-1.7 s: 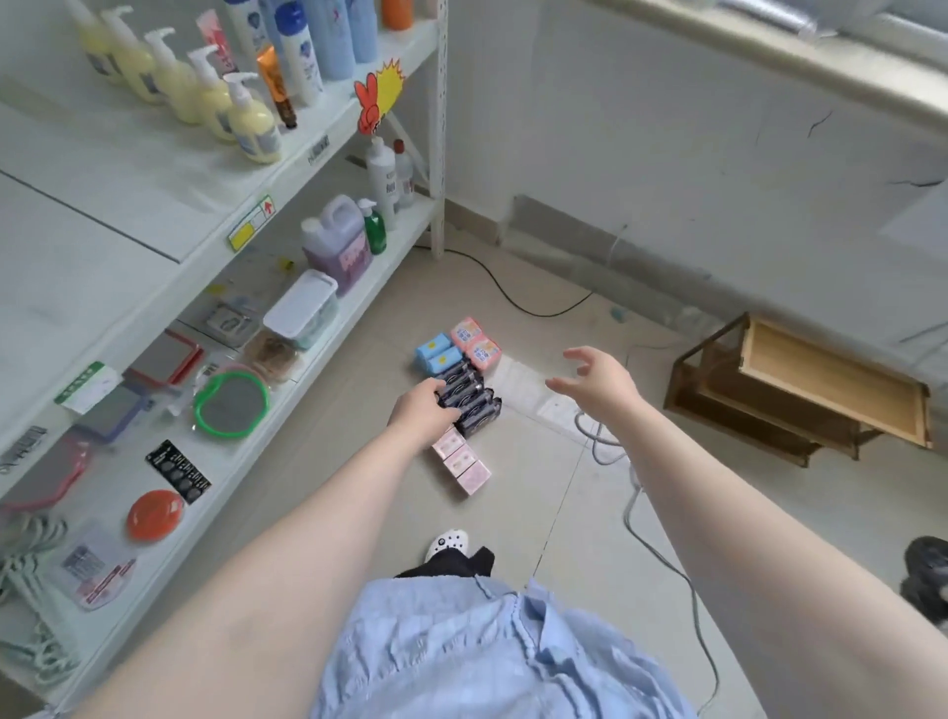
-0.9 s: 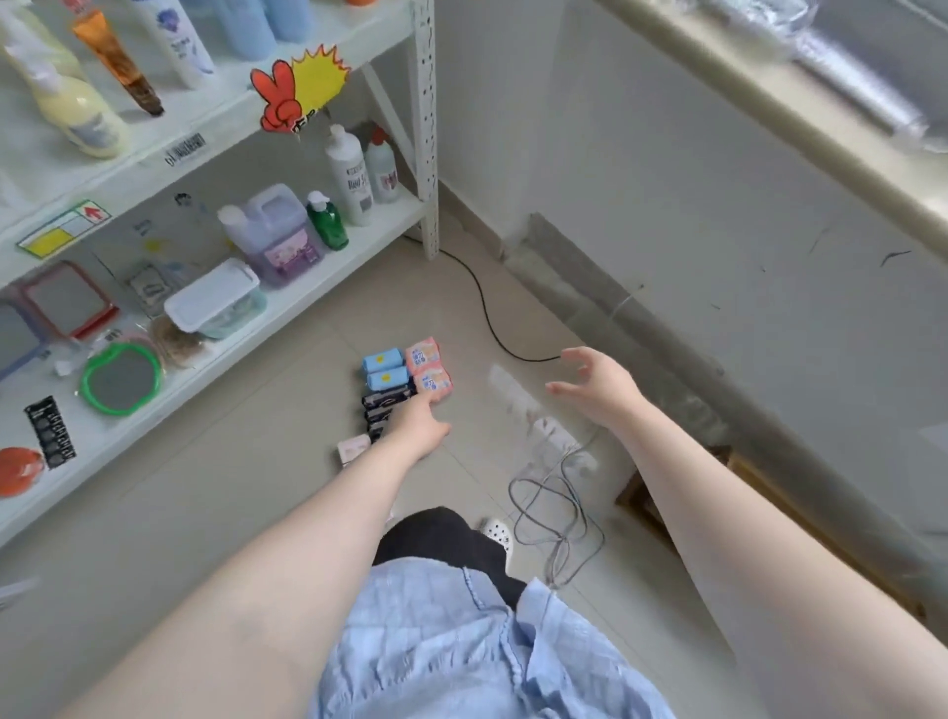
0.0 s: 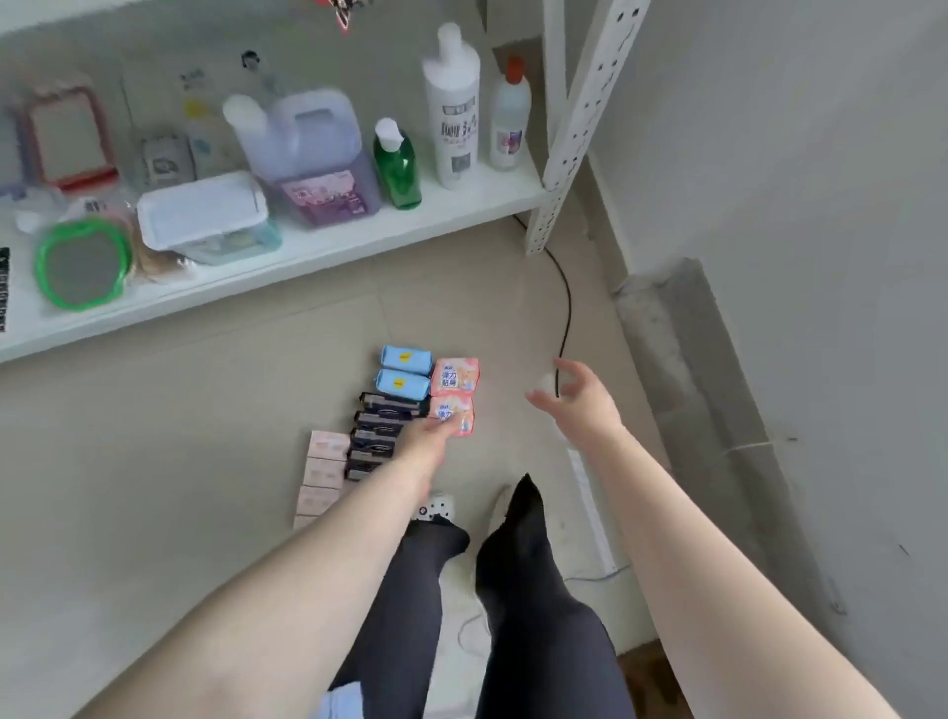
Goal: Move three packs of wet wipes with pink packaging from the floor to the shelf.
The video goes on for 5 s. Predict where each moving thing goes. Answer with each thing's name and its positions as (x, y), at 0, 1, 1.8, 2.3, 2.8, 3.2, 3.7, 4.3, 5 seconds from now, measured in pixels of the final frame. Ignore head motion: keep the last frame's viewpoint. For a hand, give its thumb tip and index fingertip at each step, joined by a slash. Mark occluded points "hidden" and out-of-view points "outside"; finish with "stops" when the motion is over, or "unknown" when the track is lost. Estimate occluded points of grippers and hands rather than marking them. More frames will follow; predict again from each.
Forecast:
pink wipes pack: (452, 411) (460, 416) (304, 525) outside outside outside outside outside outside
pink wipes pack: (456, 375) (465, 371) (350, 463) outside outside hidden hidden outside outside
left hand: (462, 418)/(459, 430) (461, 421)/(446, 427) (285, 563)/(288, 504) outside outside unknown
right hand: (526, 387)/(555, 358) (467, 369)/(478, 361) (382, 454)/(446, 439) outside/(52, 704) outside unknown

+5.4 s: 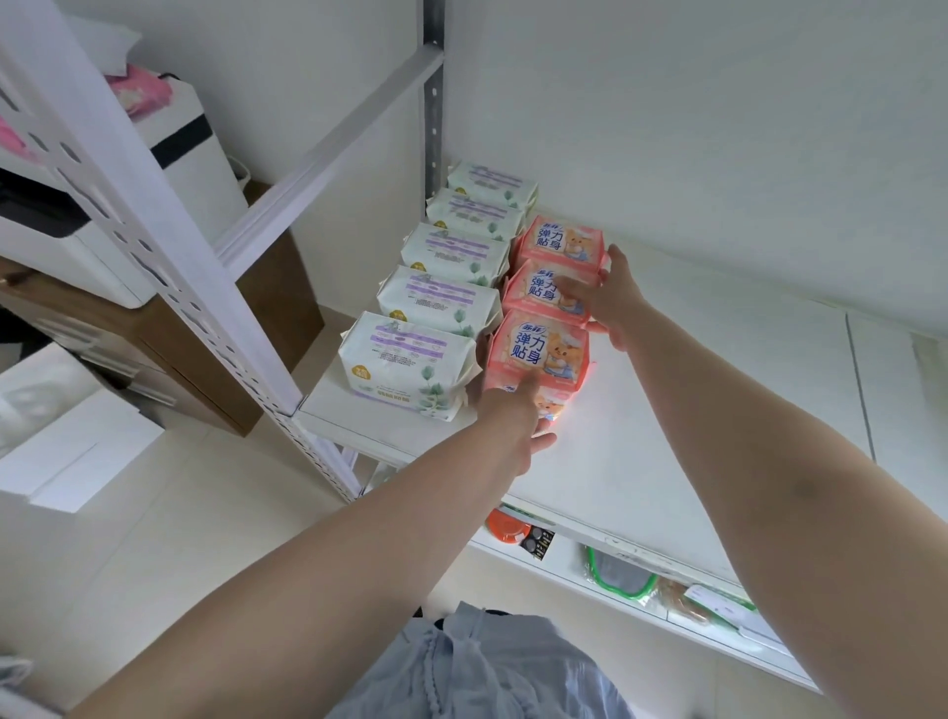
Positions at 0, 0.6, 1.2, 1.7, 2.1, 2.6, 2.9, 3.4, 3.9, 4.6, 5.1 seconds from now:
pink wipes pack: (538, 357) (532, 352) (534, 349) (533, 357) (546, 379) (544, 394) (528, 376) (531, 355) (533, 350) stops
left hand: (540, 374)/(523, 384) (535, 361)/(521, 373) (537, 360)/(515, 373) (542, 390)/(524, 379) (528, 364)/(546, 388) (523, 366)/(550, 401) (529, 391)/(529, 412) (525, 359)/(524, 376) (540, 359)/(518, 373) (536, 347)/(515, 360) (521, 359)/(512, 393)
right hand: (551, 281)/(607, 251) (552, 281)/(591, 273) (552, 279)/(564, 297) (567, 308)/(578, 352) (578, 393)/(587, 367) (562, 396)/(584, 356) (554, 354)/(556, 384) (557, 334)/(561, 360) (570, 242)/(600, 238) (560, 243)/(590, 245) (575, 233)/(616, 246)

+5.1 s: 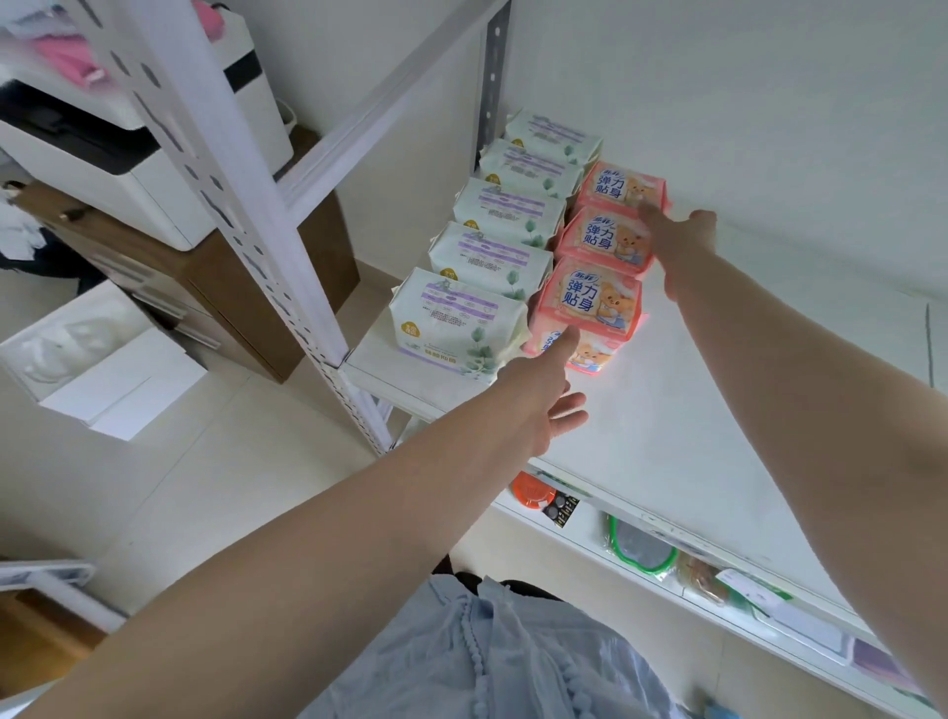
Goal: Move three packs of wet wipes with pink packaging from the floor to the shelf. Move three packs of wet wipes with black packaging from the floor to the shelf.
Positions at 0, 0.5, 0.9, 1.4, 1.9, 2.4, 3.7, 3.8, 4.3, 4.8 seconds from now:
left hand: (578, 327)/(562, 362) (447, 271)/(402, 251) (456, 266)/(433, 244) (527, 171)/(535, 140) (536, 173)/(552, 137) (638, 438)/(695, 421) outside outside outside outside
right hand: (644, 197)/(685, 213) (489, 325)/(521, 357) (463, 314)/(484, 337) (466, 309)/(496, 330) (474, 311)/(507, 333) (600, 495)/(616, 508) outside outside outside outside

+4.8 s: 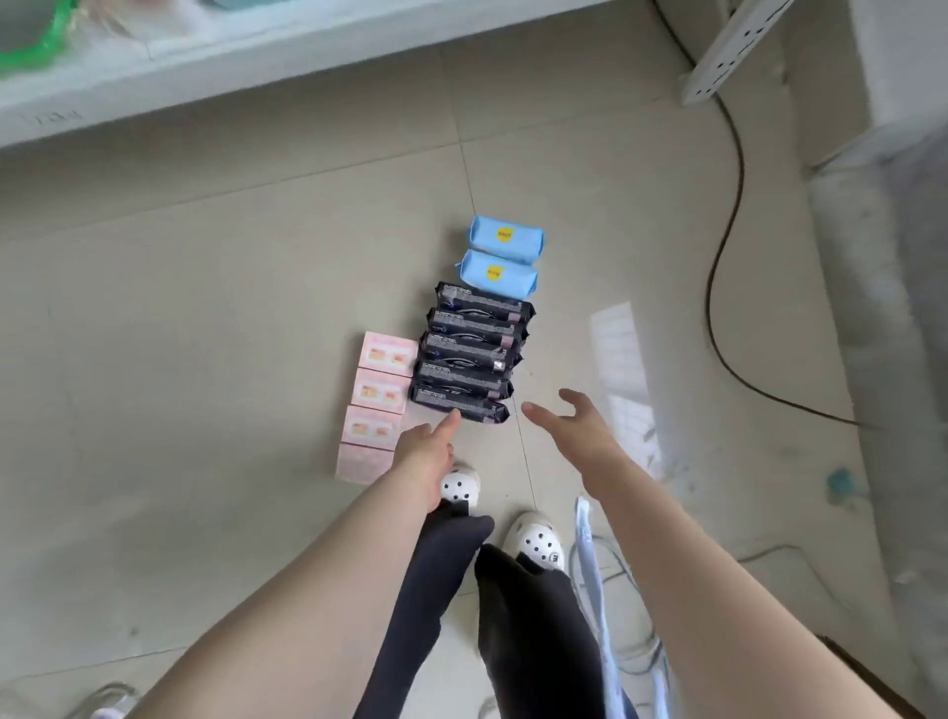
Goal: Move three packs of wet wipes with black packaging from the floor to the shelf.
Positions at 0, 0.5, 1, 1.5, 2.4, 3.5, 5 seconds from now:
black wipes pack: (459, 403) (457, 404) (466, 413) (471, 435) hidden hidden hidden
black wipes pack: (464, 378) (461, 378) (464, 383) (503, 392) hidden hidden hidden
left hand: (460, 412)/(452, 430) (462, 399)/(431, 395) (468, 418)/(439, 406) (465, 436)/(424, 415) unknown
right hand: (524, 400)/(558, 389) (490, 382)/(504, 383) (497, 388)/(505, 395) (559, 408)/(583, 427) unknown

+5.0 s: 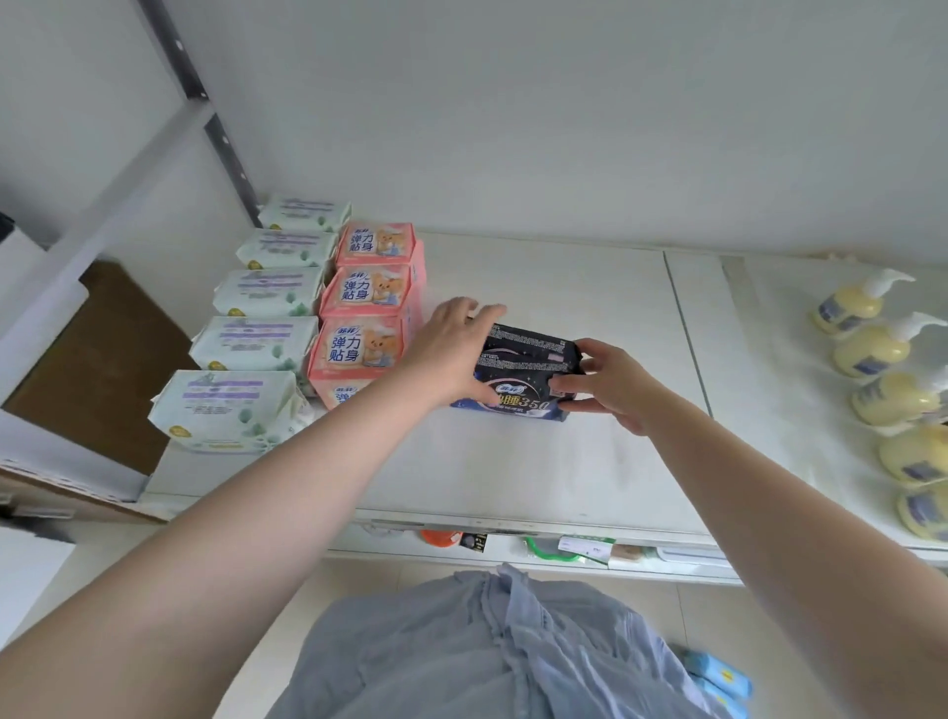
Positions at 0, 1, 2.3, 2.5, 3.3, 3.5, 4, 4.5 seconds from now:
black wipes pack: (512, 385) (465, 317) stops
black wipes pack: (527, 345) (477, 281) stops
left hand: (497, 402)/(499, 312) (445, 324)/(448, 267) (604, 519)/(632, 473) outside/(731, 667) outside outside outside outside
right hand: (552, 390)/(553, 360) (479, 318)/(504, 291) (641, 531)/(665, 483) outside/(772, 698) outside outside outside outside

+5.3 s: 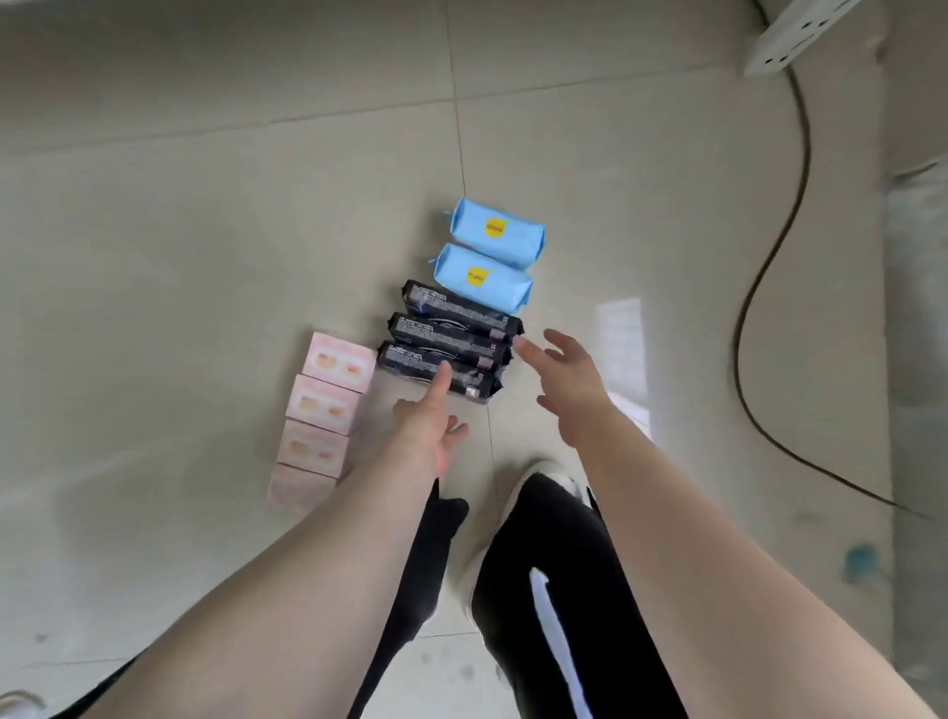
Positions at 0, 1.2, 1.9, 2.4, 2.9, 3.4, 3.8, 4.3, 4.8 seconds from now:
bunch of three black wipes packs: (450, 342) (433, 356) hidden hidden hidden hidden hidden hidden hidden
left hand: (452, 366)/(431, 399) (432, 366)/(427, 368) unknown
right hand: (513, 338)/(542, 333) (464, 356)/(464, 345) unknown

